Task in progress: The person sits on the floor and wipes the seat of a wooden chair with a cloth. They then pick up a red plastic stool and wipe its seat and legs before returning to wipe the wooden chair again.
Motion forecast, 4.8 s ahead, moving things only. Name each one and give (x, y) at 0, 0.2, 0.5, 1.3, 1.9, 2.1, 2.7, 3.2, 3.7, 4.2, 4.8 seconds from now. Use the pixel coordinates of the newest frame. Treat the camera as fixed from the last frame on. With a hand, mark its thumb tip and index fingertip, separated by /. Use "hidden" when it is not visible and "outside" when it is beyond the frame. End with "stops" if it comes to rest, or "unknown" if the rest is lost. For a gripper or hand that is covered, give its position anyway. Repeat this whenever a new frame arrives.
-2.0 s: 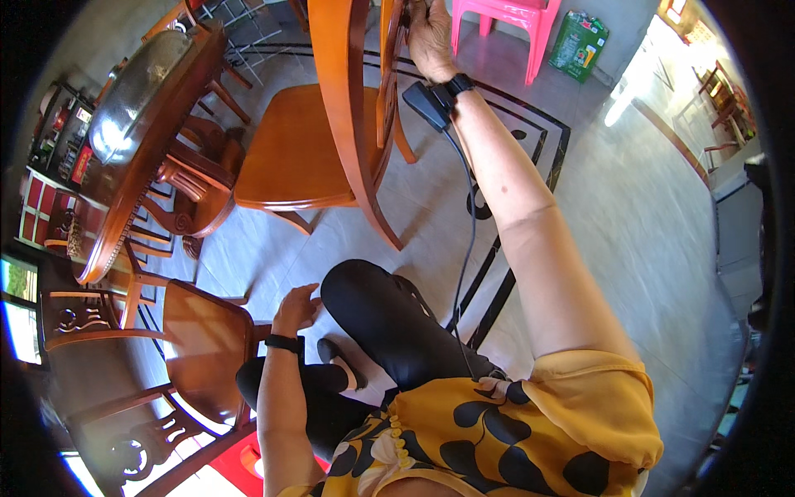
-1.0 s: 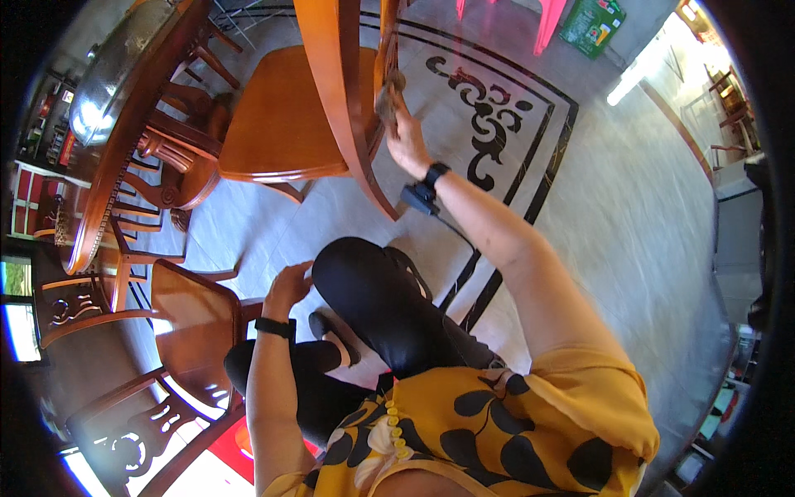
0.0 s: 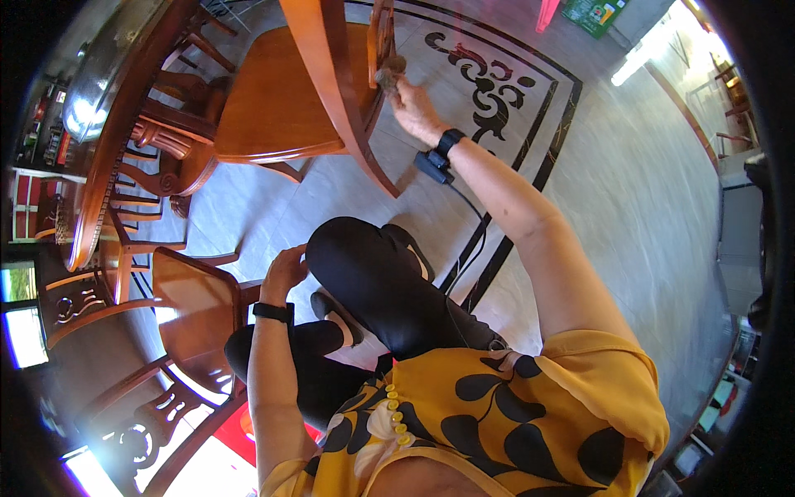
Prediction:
gray-brown cleaning cloth: (390, 75) (373, 100) (402, 101) (395, 75) (366, 168) (313, 219) (247, 363) (219, 336) (222, 346) (214, 331) (218, 294)
left hand: (312, 264)/(310, 253) (315, 256)/(317, 247) (315, 257)/(319, 245) (308, 264)/(309, 250) (305, 228)/(299, 206) (290, 257)/(261, 214) (233, 380)/(225, 370) (234, 349)/(206, 338) (192, 357)/(204, 347) (233, 318)/(206, 326) (239, 302)/(236, 287)
right hand: (390, 90)/(383, 79) (372, 128)/(369, 114) (415, 98)/(418, 91) (391, 99)/(386, 87) (376, 151)/(368, 152) (328, 192)/(309, 184) (239, 347)/(240, 335) (196, 313)/(205, 318) (194, 320)/(217, 321) (188, 280)/(189, 267) (185, 246)/(188, 237)

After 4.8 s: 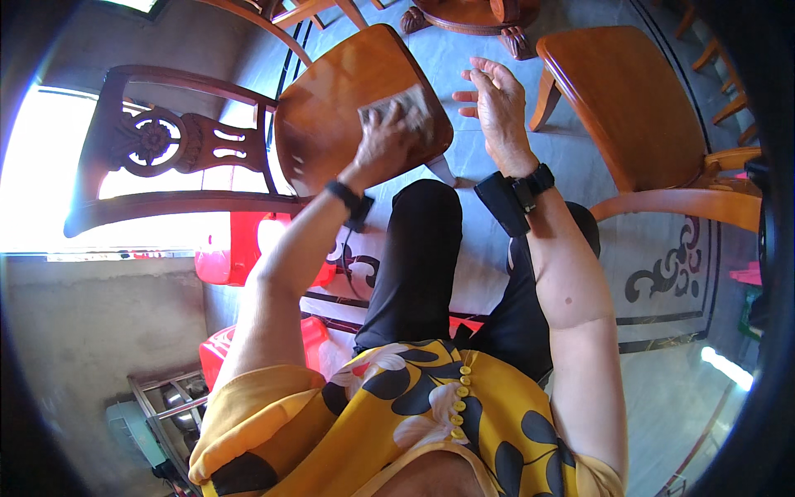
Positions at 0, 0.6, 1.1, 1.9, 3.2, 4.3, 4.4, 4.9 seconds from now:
gray-brown cleaning cloth: (397, 117) (356, 65) (323, 163) (354, 119) (300, 101) (406, 92) (349, 88) (330, 60)
left hand: (406, 144)/(417, 131) (367, 78)/(373, 70) (335, 180)/(340, 163) (373, 131)/(376, 111) (312, 97)/(310, 90) (404, 109)/(418, 92) (359, 97)/(360, 81) (340, 63)/(345, 54)
right hand: (473, 64)/(471, 59) (499, 58)/(488, 64) (480, 69)/(472, 72) (463, 75)/(455, 77) (468, 84)/(464, 89) (434, 100)/(436, 105) (430, 109)/(432, 116) (437, 122)/(440, 128)

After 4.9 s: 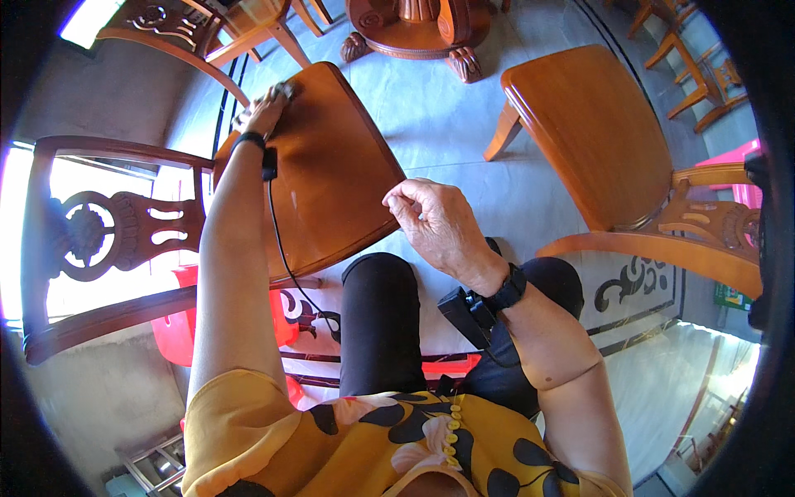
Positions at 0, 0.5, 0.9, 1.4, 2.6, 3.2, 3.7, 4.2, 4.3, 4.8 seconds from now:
gray-brown cleaning cloth: (266, 104) (341, 94) (374, 150) (355, 205) (309, 245) (248, 302) (73, 310) (103, 293) (120, 291) (206, 279)
left hand: (277, 108)/(281, 95) (361, 105)/(366, 95) (388, 180)/(396, 162) (355, 227)/(368, 205) (312, 270)/(320, 246) (237, 306)/(234, 291) (91, 298)/(61, 307) (99, 277)/(79, 314) (119, 279)/(106, 300) (219, 259)/(192, 282)
right hand: (395, 199)/(398, 203) (410, 163)/(421, 169) (417, 157)/(423, 162) (427, 163)/(433, 168) (409, 171)/(418, 172) (399, 172)/(414, 177) (392, 182)/(403, 184) (392, 191)/(404, 190) stops

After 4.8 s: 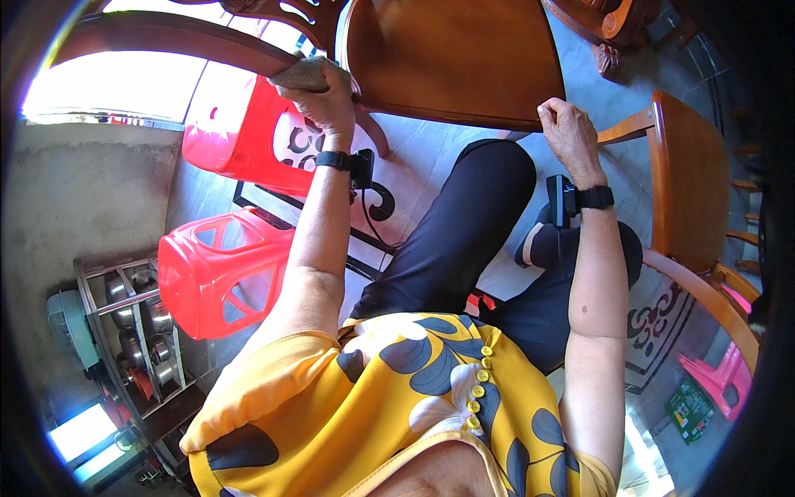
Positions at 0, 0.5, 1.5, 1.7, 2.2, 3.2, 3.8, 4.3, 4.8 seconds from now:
gray-brown cleaning cloth: (304, 76) (334, 93) (446, 126) (394, 136) (413, 84) (372, 30) (359, 11) (448, 31) (483, 15)
left hand: (333, 63)/(284, 72) (350, 85)/(315, 85) (429, 140)/(453, 120) (390, 142)/(399, 123) (424, 105)/(449, 80) (392, 27)/(398, 17) (380, 16)/(385, 2) (453, 39)/(462, 22) (483, 27)/(488, 19)
right hand: (541, 107)/(546, 113) (541, 105)/(544, 109) (542, 110)/(543, 114) (542, 111)/(544, 115) (541, 110)/(543, 113) (553, 113)/(557, 118) (549, 117)/(555, 122) (543, 117)/(548, 125) (540, 124)/(547, 129)

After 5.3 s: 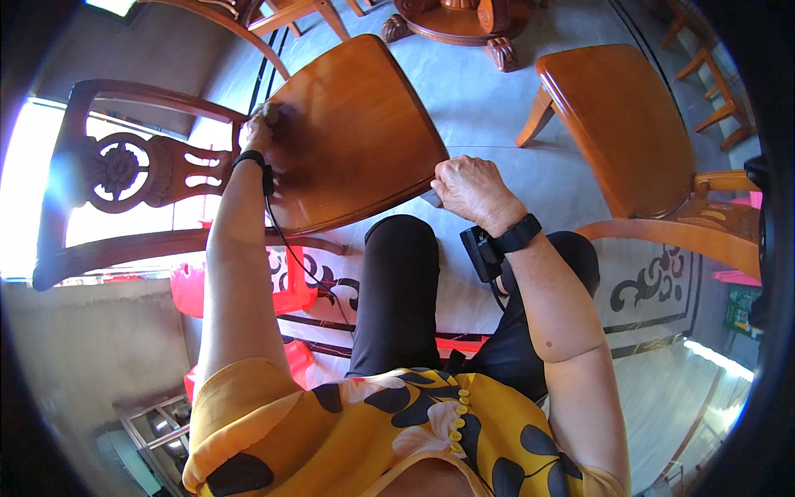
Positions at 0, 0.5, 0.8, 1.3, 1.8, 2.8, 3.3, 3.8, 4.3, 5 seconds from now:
gray-brown cleaning cloth: (262, 119) (395, 123) (272, 109) (363, 60) (413, 151) (328, 265) (305, 199) (416, 154) (298, 219) (270, 340)
left hand: (272, 113)/(270, 108) (389, 133)/(407, 108) (277, 105)/(277, 99) (375, 63)/(377, 54) (423, 174)/(450, 154) (317, 263)/(315, 249) (307, 216)/(306, 190) (422, 171)/(444, 151) (304, 236)/(304, 208) (260, 335)/(262, 326)
right hand: (439, 183)/(451, 186) (434, 187)/(446, 188) (440, 189)/(453, 194) (447, 182)/(458, 183) (455, 172)/(461, 168) (459, 174)/(467, 172) (458, 173)/(466, 173) (461, 176)/(467, 169) (452, 171)/(457, 170) (403, 183)/(410, 182)

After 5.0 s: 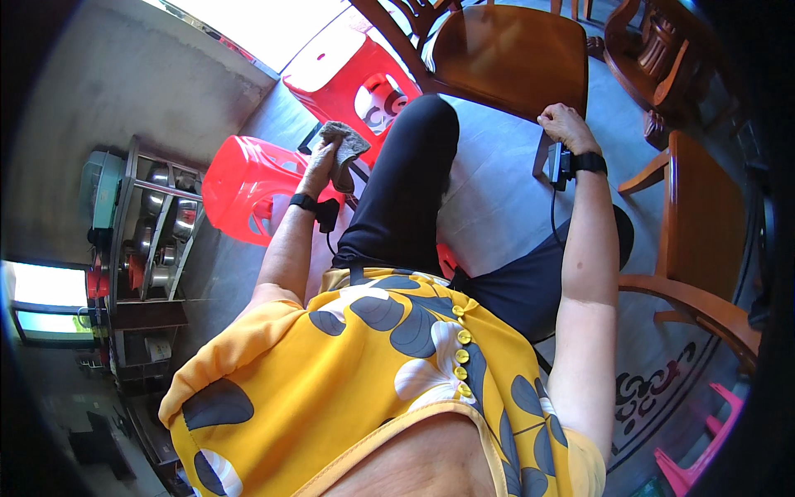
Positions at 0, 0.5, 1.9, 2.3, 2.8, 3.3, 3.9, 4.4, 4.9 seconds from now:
gray-brown cleaning cloth: (342, 147) (345, 130) (272, 152) (284, 127) (266, 157) (252, 171) (274, 117) (320, 161) (302, 134)
red plastic stool: (352, 89) (352, 89) (352, 89) (341, 85) (345, 91) (322, 134) (327, 152) (343, 151) (341, 153)
left hand: (339, 136)/(345, 133) (323, 119)/(343, 117) (252, 151)/(257, 142) (261, 121)/(265, 116) (252, 156)/(257, 149) (235, 168)/(239, 161) (285, 144)/(284, 130) (349, 169)/(332, 147) (313, 155)/(316, 144)
right hand: (540, 117)/(544, 123) (521, 115)/(523, 119) (368, 89)/(370, 99) (359, 90)/(364, 97) (364, 81)/(366, 91) (339, 154)/(339, 161) (347, 199)/(346, 205) (374, 126)/(392, 118) (373, 131)/(391, 113)

